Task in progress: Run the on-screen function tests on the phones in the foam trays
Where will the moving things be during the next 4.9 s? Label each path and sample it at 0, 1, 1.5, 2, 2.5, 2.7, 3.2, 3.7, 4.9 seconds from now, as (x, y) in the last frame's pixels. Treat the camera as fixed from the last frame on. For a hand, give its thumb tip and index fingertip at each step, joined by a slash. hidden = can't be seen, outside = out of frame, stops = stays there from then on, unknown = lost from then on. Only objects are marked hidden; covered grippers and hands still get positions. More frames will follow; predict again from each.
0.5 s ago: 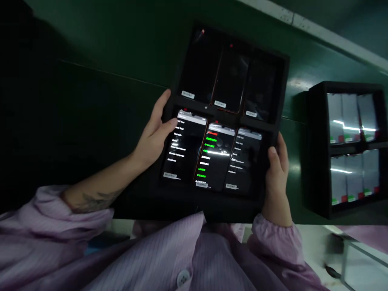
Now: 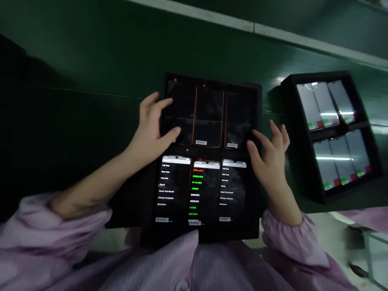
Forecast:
left hand: (178, 131)/(171, 103) (196, 110)/(191, 83) (196, 114)/(195, 78) (195, 116)/(201, 87) (190, 114)/(192, 73) (181, 107)/(166, 67) (183, 106)/(159, 72) (169, 113)/(155, 81) (172, 143)/(161, 88)
right hand: (247, 143)/(250, 134) (231, 124)/(245, 117) (224, 124)/(221, 120) (214, 122)/(215, 115) (217, 118)/(214, 110) (218, 124)/(212, 122) (239, 121)/(234, 115) (244, 127)/(240, 114) (232, 131)/(221, 125)

